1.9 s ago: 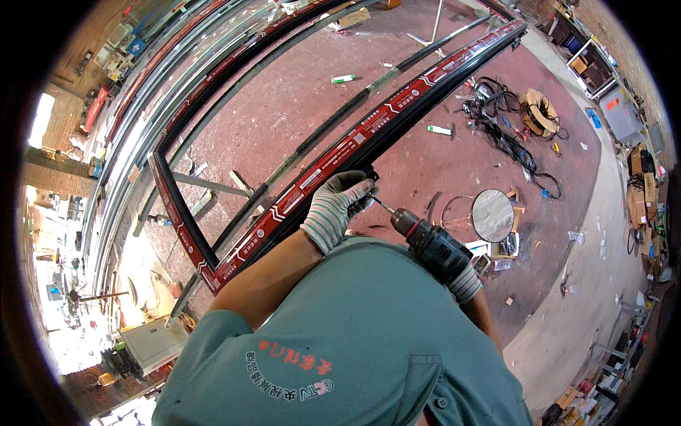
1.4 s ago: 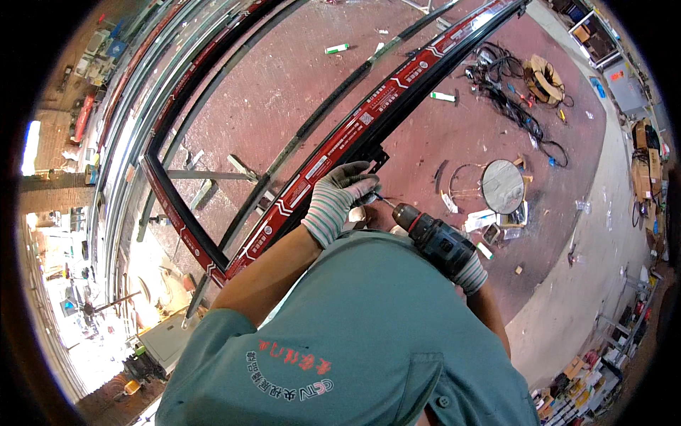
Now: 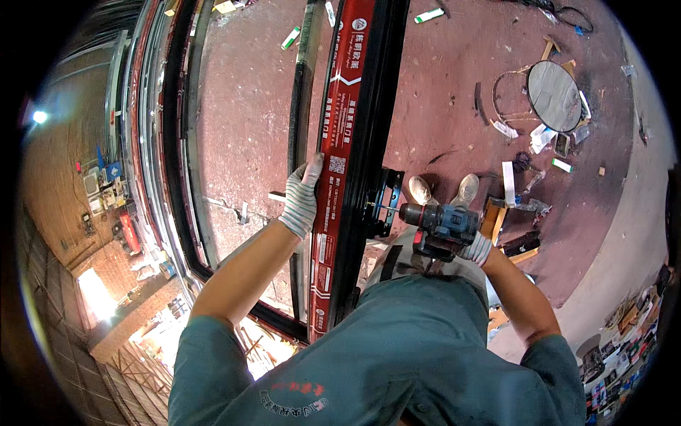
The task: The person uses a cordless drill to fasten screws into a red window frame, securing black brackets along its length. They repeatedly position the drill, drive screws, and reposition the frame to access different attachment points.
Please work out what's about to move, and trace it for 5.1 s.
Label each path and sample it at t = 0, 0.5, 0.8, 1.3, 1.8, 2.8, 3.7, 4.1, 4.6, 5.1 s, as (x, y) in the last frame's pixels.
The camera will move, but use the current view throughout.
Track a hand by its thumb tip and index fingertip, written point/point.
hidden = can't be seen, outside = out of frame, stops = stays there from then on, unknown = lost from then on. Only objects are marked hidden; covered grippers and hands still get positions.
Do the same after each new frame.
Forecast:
cordless drill: (444, 223) (441, 226) (438, 231) (437, 232) (435, 227) (430, 220) (519, 247) (519, 270) (519, 271) (521, 282)
left hand: (317, 156)/(329, 164) (317, 157)/(329, 165) (316, 155)/(330, 161) (314, 157)/(329, 163) (314, 156)/(328, 165) (310, 156)/(322, 161) (332, 256)/(325, 243) (367, 267)/(362, 253) (412, 265)/(419, 258) (405, 272)/(418, 268)
right hand: (448, 213)/(431, 218) (446, 221)/(433, 226) (433, 235)/(424, 231) (439, 231)/(427, 229) (431, 237)/(425, 231) (442, 198)/(423, 207) (497, 266)/(500, 252) (495, 295)/(493, 277) (504, 293)/(499, 277) (508, 300)/(501, 289)

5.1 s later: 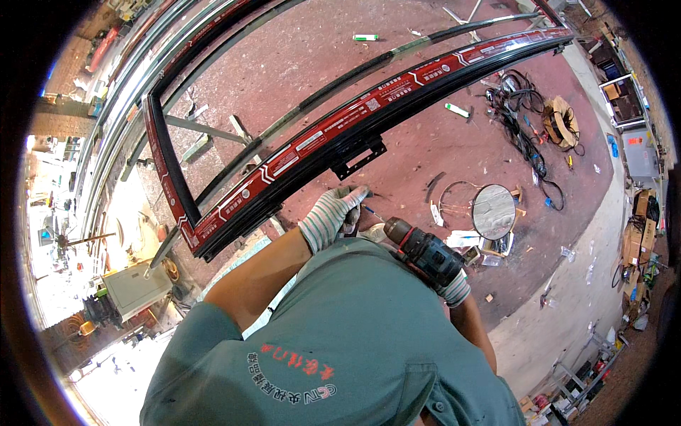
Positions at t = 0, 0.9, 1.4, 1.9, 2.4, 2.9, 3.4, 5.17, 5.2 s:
cordless drill: (428, 253) (408, 254) (416, 235) (377, 212) (374, 207) (372, 210) (369, 216) (364, 211) (364, 210)
left hand: (360, 189)/(364, 198) (361, 198)/(360, 205) (335, 167)/(332, 188) (340, 112)/(320, 116) (342, 110)/(332, 120) stops
right hand: (411, 265)/(410, 252) (408, 259)/(404, 243) (393, 241)/(398, 227) (360, 218)/(367, 204) (357, 212)/(362, 202) stops

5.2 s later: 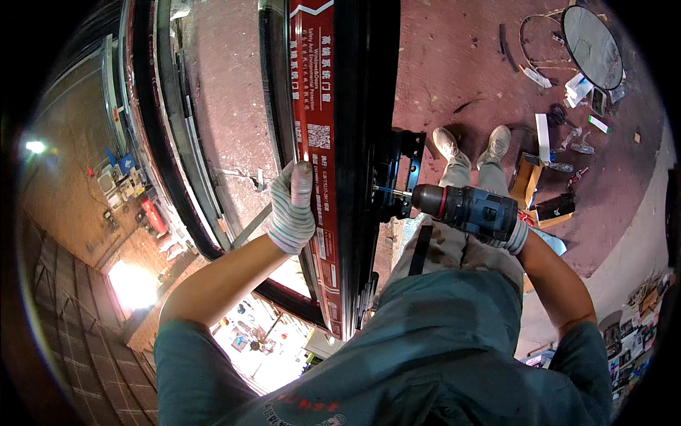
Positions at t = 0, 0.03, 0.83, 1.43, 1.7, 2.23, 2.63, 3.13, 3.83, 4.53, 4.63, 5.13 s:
cordless drill: (470, 210) (470, 210) (460, 184) (610, 190) (609, 195) (601, 178) (608, 179) (610, 167) hidden hidden hidden hidden
black hinge bracket: (399, 175) (399, 175) (399, 175) (409, 142) (421, 126) (403, 154) (413, 133) (399, 133) hidden hidden hidden hidden
left hand: (301, 163)/(323, 162) (301, 163)/(323, 163) (300, 151)/(304, 156) (424, 189)/(422, 190) (424, 169)/(433, 172) (397, 199)/(408, 214) (402, 179)/(391, 165) (404, 173)/(398, 168) outside unknown
right hand: (467, 220)/(455, 205) (468, 218)/(455, 203) (456, 183)/(445, 181) (598, 198)/(591, 173) (602, 199)/(591, 181) (592, 196)/(585, 168) (598, 192)/(587, 169) (602, 185)/(594, 165) unknown

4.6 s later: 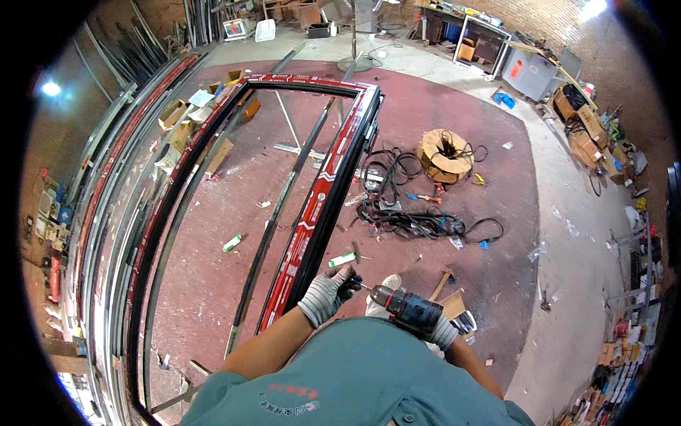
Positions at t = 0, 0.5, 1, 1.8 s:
cordless drill: (410, 308) (440, 241) (449, 201) (408, 162)
left hand: (347, 266)/(353, 274) (379, 198)/(382, 205) (403, 148)/(406, 157) (347, 114)/(339, 122)
right hand: (398, 322)/(398, 311) (434, 249)/(432, 239) (439, 205)/(437, 193) (402, 166)/(399, 162)

